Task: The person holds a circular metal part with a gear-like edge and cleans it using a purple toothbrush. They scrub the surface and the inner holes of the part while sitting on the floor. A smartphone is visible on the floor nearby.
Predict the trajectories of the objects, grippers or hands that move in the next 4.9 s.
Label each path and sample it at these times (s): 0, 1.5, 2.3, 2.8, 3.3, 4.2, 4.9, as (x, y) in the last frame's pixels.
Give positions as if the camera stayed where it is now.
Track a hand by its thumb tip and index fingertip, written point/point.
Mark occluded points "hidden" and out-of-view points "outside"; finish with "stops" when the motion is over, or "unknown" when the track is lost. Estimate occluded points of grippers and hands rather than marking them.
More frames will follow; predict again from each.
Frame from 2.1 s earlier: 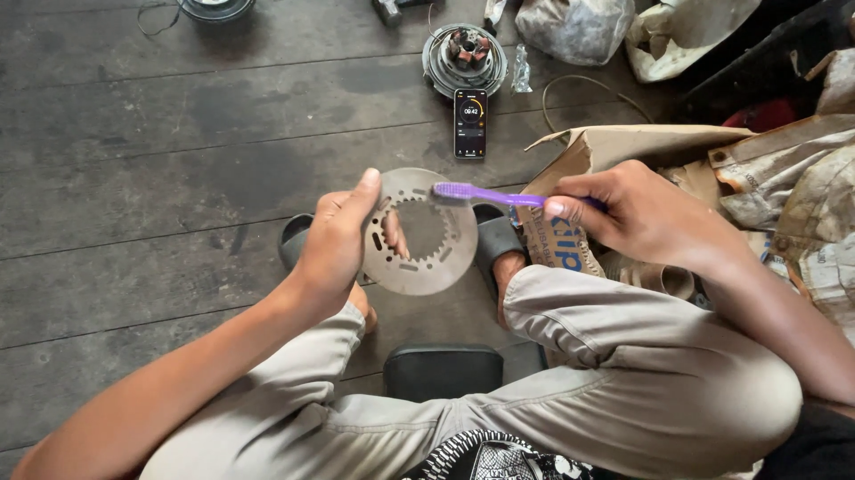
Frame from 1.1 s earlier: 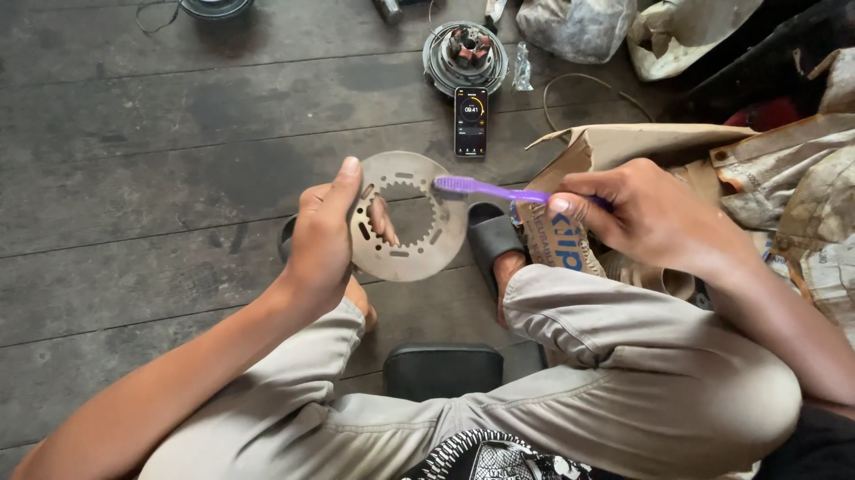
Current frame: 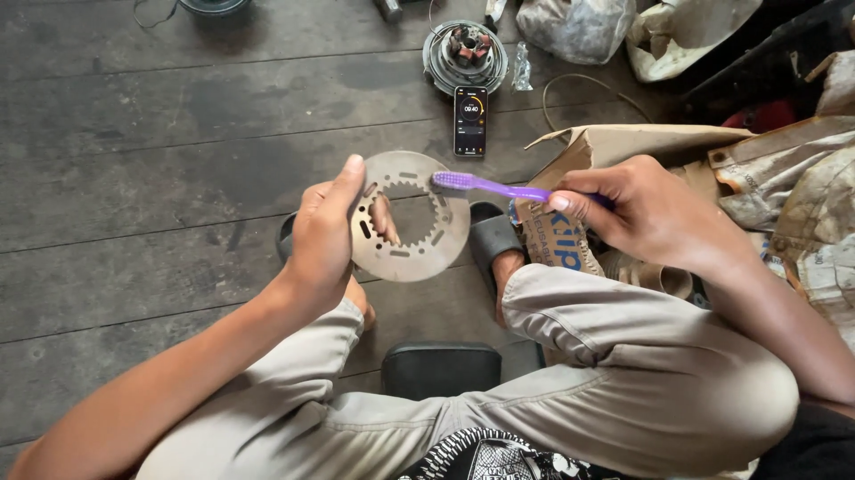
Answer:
purple toothbrush: (522, 192) (526, 221) (528, 208) (528, 208) (528, 212) (536, 188) (530, 221)
right hand: (562, 206)/(571, 218) (563, 232)/(567, 238) (565, 220)/(568, 228) (564, 220)/(569, 228) (566, 222)/(565, 228) (571, 207)/(579, 217) (568, 229)/(580, 237)

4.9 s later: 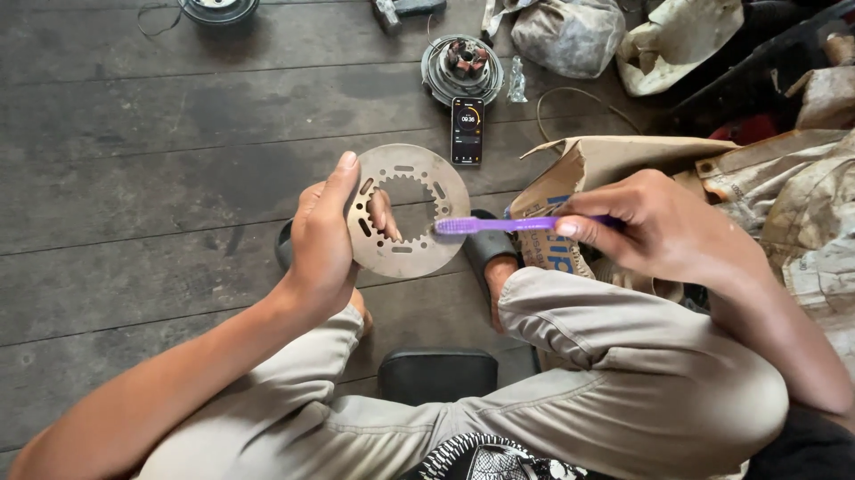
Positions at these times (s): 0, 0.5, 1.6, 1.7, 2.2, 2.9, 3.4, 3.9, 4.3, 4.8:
metal ring plate with inner teeth: (406, 211) (410, 205) (417, 212) (424, 222) (433, 241) (406, 209) stops
purple toothbrush: (528, 223) (537, 185) (534, 191) (532, 188) (523, 199) (526, 190) (526, 196) (526, 186) (526, 195) (522, 203)
left hand: (348, 159)/(378, 222) (350, 154)/(382, 213) (363, 158)/(391, 219) (374, 163)/(397, 230) (392, 176)/(404, 249) (351, 160)/(380, 218) (351, 162)/(380, 223) (344, 158)/(377, 219) (341, 153)/(376, 213) (351, 154)/(384, 221)
right hand: (566, 231)/(578, 239) (580, 204)/(583, 209) (570, 206)/(577, 214) (568, 204)/(575, 212) (559, 214)/(561, 218) (565, 206)/(571, 215) (560, 212)/(561, 216) (562, 203)/(553, 203) (566, 209)/(562, 214) (561, 214)/(575, 225)

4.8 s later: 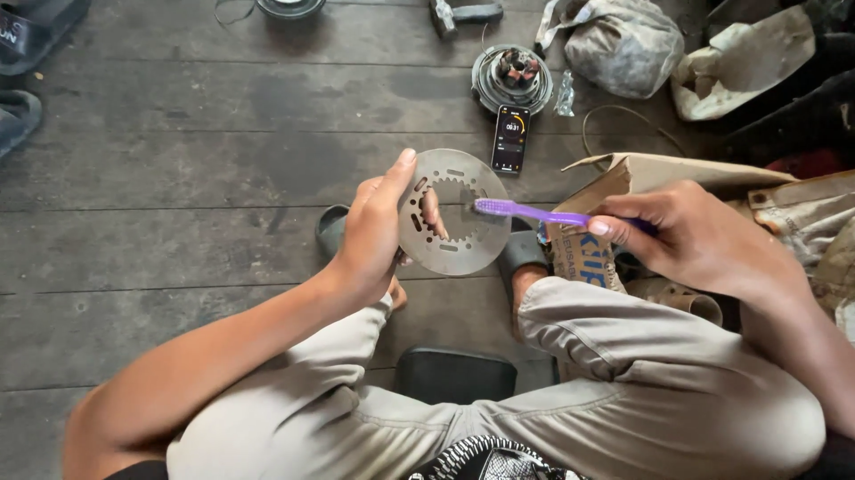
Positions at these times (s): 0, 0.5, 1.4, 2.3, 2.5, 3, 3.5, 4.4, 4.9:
metal ring plate with inner teeth: (452, 212) (452, 211) (455, 207) (444, 186) (444, 177) (461, 146) (452, 135) stops
purple toothbrush: (562, 217) (567, 213) (557, 219) (571, 214) (569, 227) (584, 196) (587, 186) (582, 197) (591, 186)
left hand: (404, 156)/(429, 222) (403, 150)/(426, 215) (401, 158)/(433, 225) (375, 141)/(416, 209) (372, 136)/(416, 199) (445, 168)/(467, 165) (449, 180)/(462, 157) (456, 183)/(471, 159) (454, 184)/(470, 162)
right hand: (602, 231)/(615, 244) (606, 228)/(600, 231) (593, 234)/(592, 235) (608, 234)/(613, 237) (606, 243)/(607, 243) (616, 212)/(611, 207) (621, 204)/(618, 204) (615, 212)/(612, 216) (627, 207)/(628, 198)

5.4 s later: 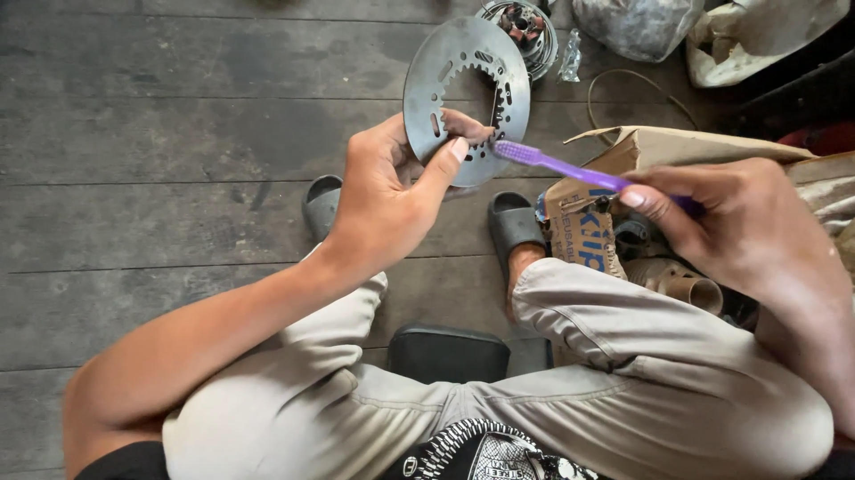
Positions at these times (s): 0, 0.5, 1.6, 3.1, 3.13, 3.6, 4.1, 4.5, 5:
metal ring plate with inner teeth: (466, 101) (466, 102) (399, 414) (432, 356) (434, 356) (450, 328) (442, 272) (413, 232) (380, 184)
purple toothbrush: (597, 179) (600, 170) (491, 448) (497, 391) (497, 391) (516, 369) (499, 300) (467, 270) (434, 215)
left hand: (456, 153)/(475, 134) (459, 152)/(475, 131) (386, 474)/(392, 451) (396, 363)/(425, 345) (396, 360)/(422, 347) (407, 336)/(423, 312) (381, 265)/(433, 228) (366, 216)/(400, 180) (327, 173)/(357, 136)
right hand: (637, 193)/(638, 182) (640, 194)/(633, 182) (542, 479)/(530, 443) (525, 411)/(518, 405) (524, 411)/(517, 405) (540, 393)/(531, 386) (524, 326)/(519, 325) (493, 292)/(490, 301) (455, 232)/(454, 243)

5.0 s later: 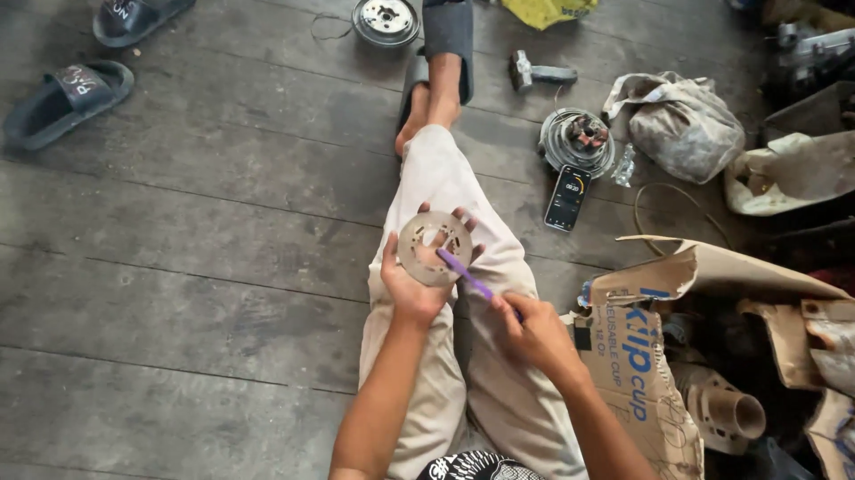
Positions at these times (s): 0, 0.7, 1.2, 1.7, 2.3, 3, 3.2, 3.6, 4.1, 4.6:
metal ring plate with inner teeth: (434, 248) (436, 255) (444, 275) (474, 329) (486, 343) (530, 434) (574, 477) outside (591, 425) (554, 308)
purple toothbrush: (478, 285) (479, 293) (493, 321) (515, 359) (543, 382) outside outside outside outside (636, 369)
left hand: (389, 231)/(421, 202) (384, 239)/(424, 208) (399, 262)/(426, 231) (432, 311)/(460, 276) (440, 320)/(475, 287) (467, 406)/(512, 353) (500, 442)/(565, 380) (490, 427)/(588, 385) (515, 368)/(601, 331) (472, 251)/(558, 210)
right hand: (496, 306)/(493, 316) (498, 310)/(495, 320) (515, 340)/(511, 349) (537, 382)/(527, 392) (571, 409)/(563, 417) outside outside outside outside (663, 404)/(643, 436)

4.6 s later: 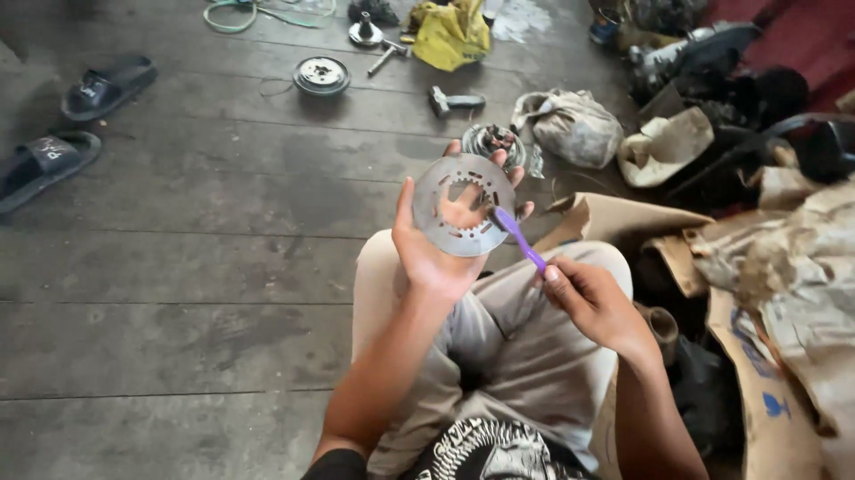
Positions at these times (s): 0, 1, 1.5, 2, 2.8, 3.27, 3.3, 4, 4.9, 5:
metal ring plate with inner teeth: (464, 205) (401, 185) (414, 199) (413, 200) (426, 207) (425, 204) (425, 206) (421, 225) (412, 219) (411, 222)
purple toothbrush: (530, 253) (454, 201) (452, 219) (450, 209) (466, 217) (464, 231) (466, 229) (459, 231) (462, 223) (460, 221)
left hand: (406, 176)/(452, 142) (369, 163)/(397, 158) (383, 179)/(402, 191) (379, 181)/(401, 200) (398, 190)/(414, 198) (399, 189)/(416, 192) (399, 191)/(415, 195) (394, 204)/(402, 212) (384, 198)/(393, 208) (384, 202)/(393, 213)
right hand: (549, 269)/(546, 300) (468, 210)/(469, 229) (470, 222)/(474, 238) (465, 217)/(470, 234) (481, 224)/(482, 240) (481, 237)/(482, 247) (483, 235)/(483, 245) (478, 232)/(479, 247) (476, 229)/(477, 240) (477, 229)/(478, 239)

